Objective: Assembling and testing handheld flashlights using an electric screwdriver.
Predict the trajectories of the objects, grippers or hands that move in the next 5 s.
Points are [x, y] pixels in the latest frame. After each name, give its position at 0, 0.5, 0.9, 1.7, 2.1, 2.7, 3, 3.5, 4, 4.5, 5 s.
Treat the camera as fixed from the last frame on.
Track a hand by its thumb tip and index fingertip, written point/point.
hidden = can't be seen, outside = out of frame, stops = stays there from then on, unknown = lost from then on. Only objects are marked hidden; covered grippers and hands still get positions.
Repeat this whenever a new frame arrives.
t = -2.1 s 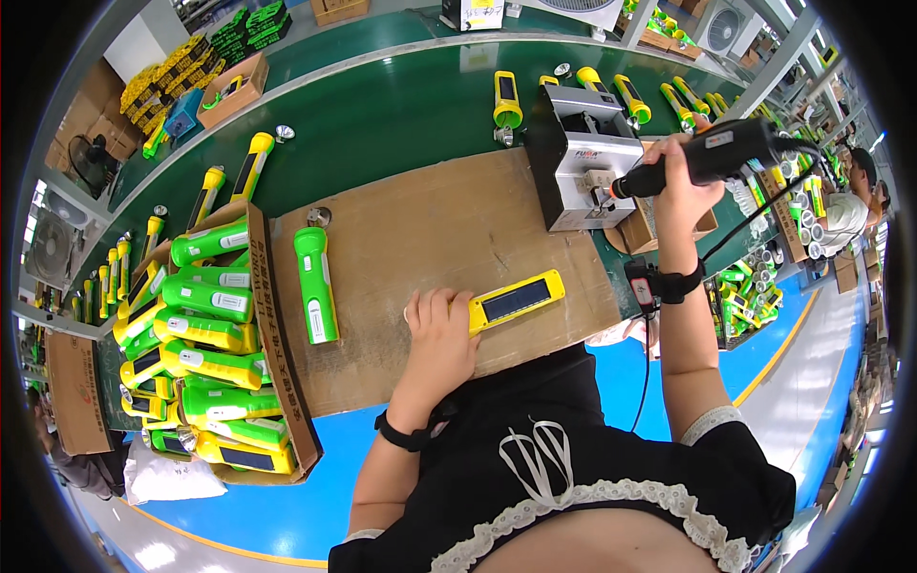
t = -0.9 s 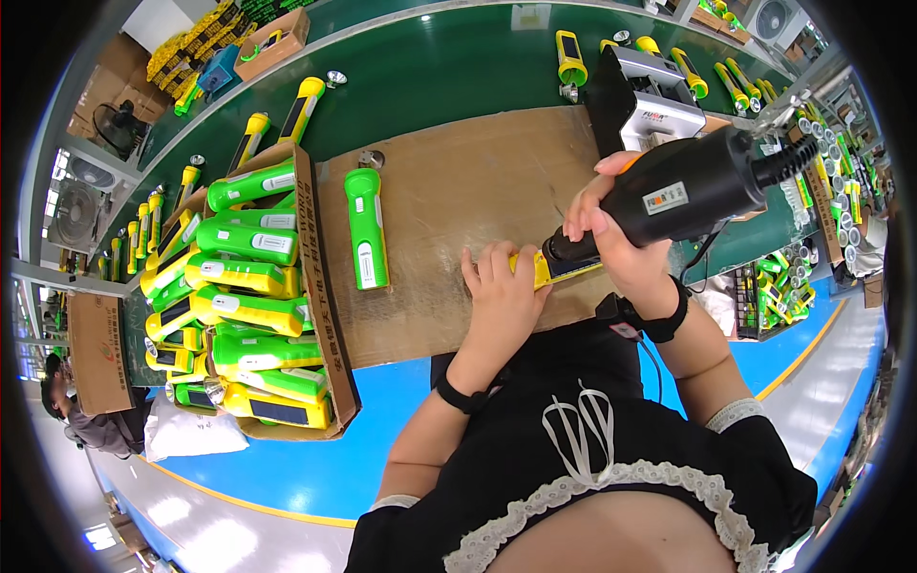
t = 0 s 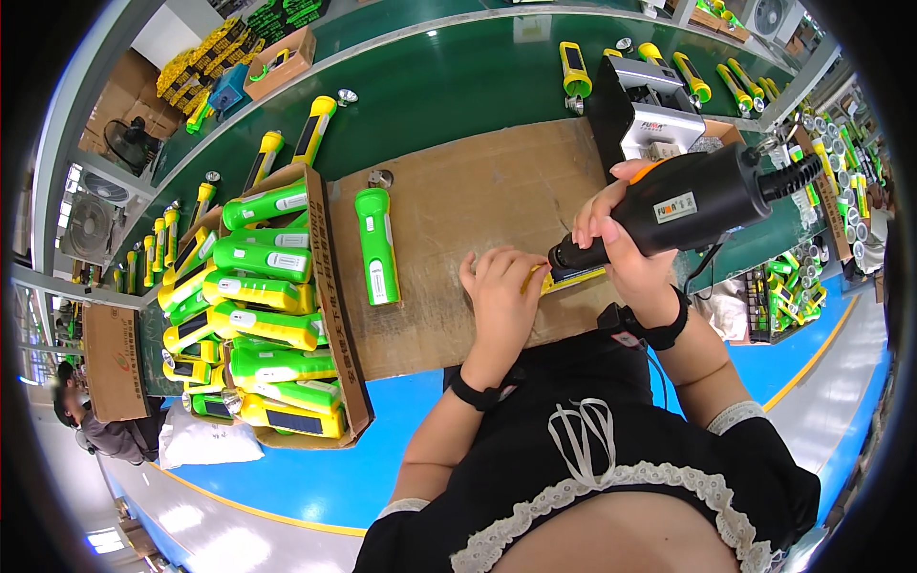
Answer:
black electric screwdriver: [673, 209] [699, 198] [650, 206] [607, 194] [763, 264] [771, 205] [748, 148] [765, 190] [732, 253] [699, 243] [771, 218]
yellow and green flashlight: [565, 276] [574, 269] [571, 277] [563, 272] [528, 164] [551, 82] stops
yellow and green flashlight: [377, 246] [377, 246] [377, 246] [377, 246] [377, 246] [376, 239] [464, 276] [545, 282] [544, 266] stops
left hand: [544, 270]/[537, 261] [536, 270]/[534, 264] [553, 295]/[536, 260] [542, 293]/[534, 256] [532, 205]/[496, 185] [395, 283]/[362, 251] [496, 330]/[476, 281] [558, 298]/[558, 275] [560, 229]/[547, 242] stops
right hand: [596, 222]/[613, 165] [623, 206]/[644, 152] [581, 225]/[597, 169] [551, 236]/[544, 175] [710, 257]/[733, 201] [736, 179]/[759, 157] [712, 139]/[732, 110] [725, 189]/[728, 144] [678, 254]/[692, 199] [634, 249]/[653, 205] [725, 205]/[744, 154]

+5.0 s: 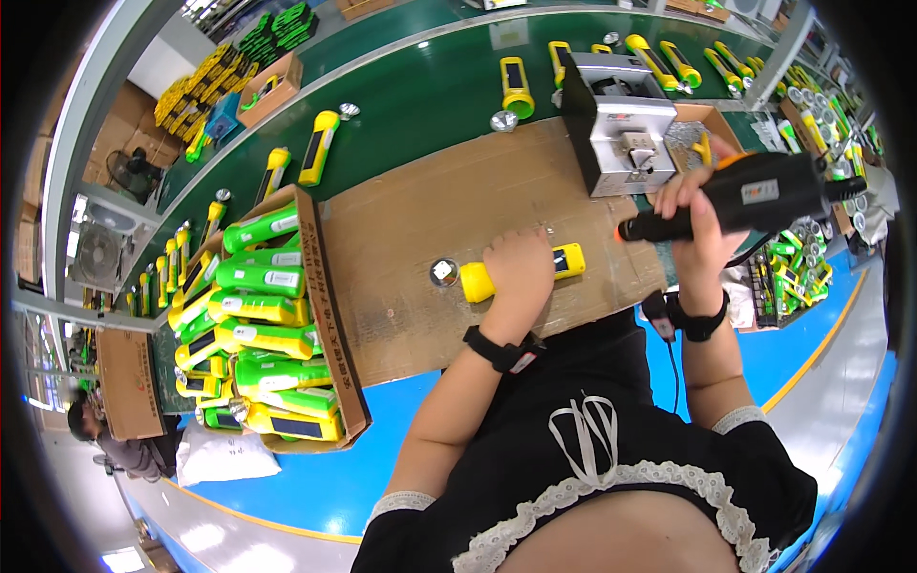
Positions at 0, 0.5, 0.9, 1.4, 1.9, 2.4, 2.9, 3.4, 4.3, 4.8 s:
black electric screwdriver: [745, 198] [716, 105] [727, 204] [705, 239] [682, 235] [671, 243] [668, 243] [763, 189] [746, 158] [704, 103]
yellow and green flashlight: [523, 269] [532, 294] [535, 305] [534, 309] [532, 307] [530, 308] [530, 308] [534, 309] [538, 291] [534, 292]
left hand: [541, 231]/[525, 246] [583, 301]/[570, 272] [587, 314]/[577, 284] [589, 316]/[582, 285] [590, 313]/[582, 281] [593, 314]/[584, 280] [594, 313]/[585, 280] [593, 312]/[585, 282] [538, 308]/[526, 278] [540, 312]/[523, 279]
right hand: [692, 189]/[711, 135] [676, 103]/[685, 72] [675, 208]/[685, 150] [635, 254]/[650, 195] [617, 255]/[631, 207] [611, 262]/[628, 217] [609, 266]/[621, 224] [719, 174]/[742, 121] [696, 140]/[716, 101] [673, 97]/[685, 67]

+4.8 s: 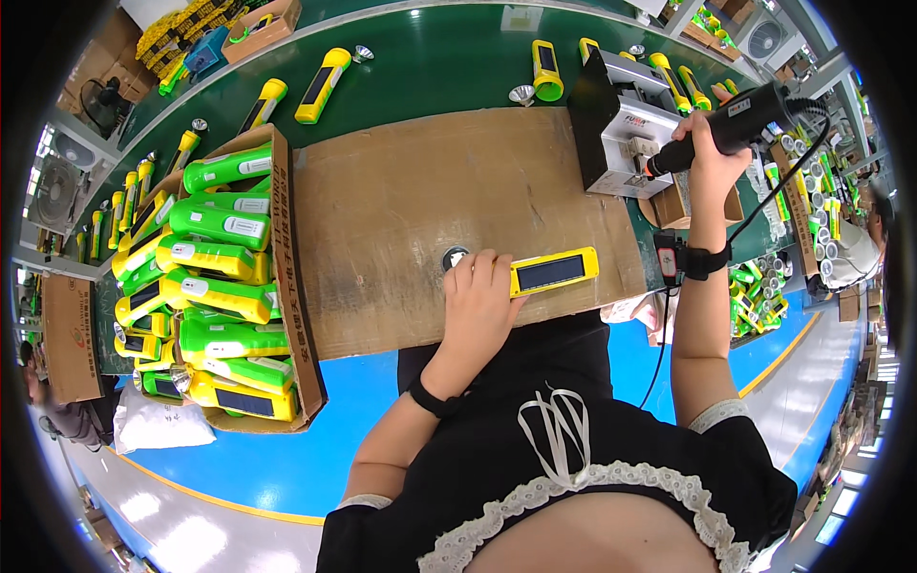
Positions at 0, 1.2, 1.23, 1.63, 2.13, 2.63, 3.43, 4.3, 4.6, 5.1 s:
black electric screwdriver: [724, 129] [618, 260] [616, 260] [606, 259] [619, 255] [576, 239] [709, 234] [746, 145] [726, 232] [672, 262]
yellow and green flashlight: [537, 274] [514, 262] [514, 261] [525, 266] [524, 264] [520, 263] [521, 245] [556, 225] [549, 226] [537, 236]
left hand: [522, 296]/[513, 260] [526, 315]/[504, 288] [525, 316]/[507, 288] [523, 323]/[525, 299] [527, 321]/[523, 291] [526, 325]/[511, 296] [515, 324]/[507, 292] [524, 311]/[516, 272] [533, 293]/[523, 257] [536, 295]/[528, 254]
right hand: [698, 116]/[714, 92] [633, 294]/[671, 191] [630, 292]/[669, 191] [613, 290]/[657, 196] [646, 287]/[666, 193] [585, 281]/[594, 191] [729, 241]/[759, 159] [717, 134]/[731, 105] [729, 245]/[747, 174] [647, 298]/[684, 209]

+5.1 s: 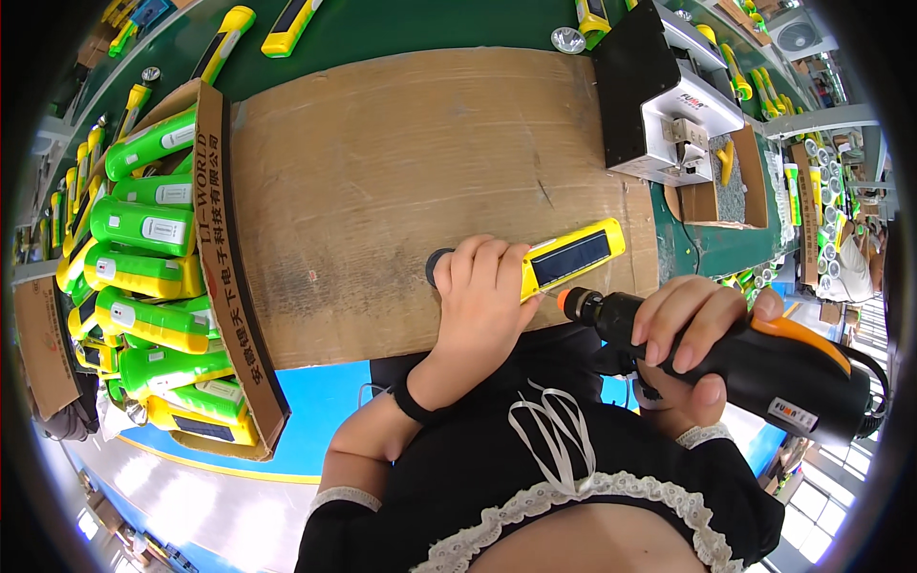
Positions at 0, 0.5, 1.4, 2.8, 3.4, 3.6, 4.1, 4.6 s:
black electric screwdriver: [738, 361] [703, 366] [723, 345] [819, 230] [809, 203] [815, 287] [790, 315] [755, 280]
yellow and green flashlight: [556, 261] [558, 258] [553, 259] outside stops
yellow and green flashlight: [292, 20] [292, 20] [292, 20] [456, 205] [460, 229] [456, 213] [505, 269] [511, 270]
left hand: [533, 296]/[528, 250] [539, 286]/[529, 244] [517, 303]/[514, 245] [497, 244]/[459, 194] [526, 94]/[529, 65] [455, 251]/[495, 219] [531, 298]/[531, 248] [533, 296]/[530, 252]
right hand: [692, 392]/[774, 294] [654, 387]/[724, 305] [666, 365]/[711, 253] [800, 198]/[816, 170] [772, 181]/[786, 147] [790, 280]/[799, 209] [759, 325]/[772, 233] [701, 275]/[726, 210]

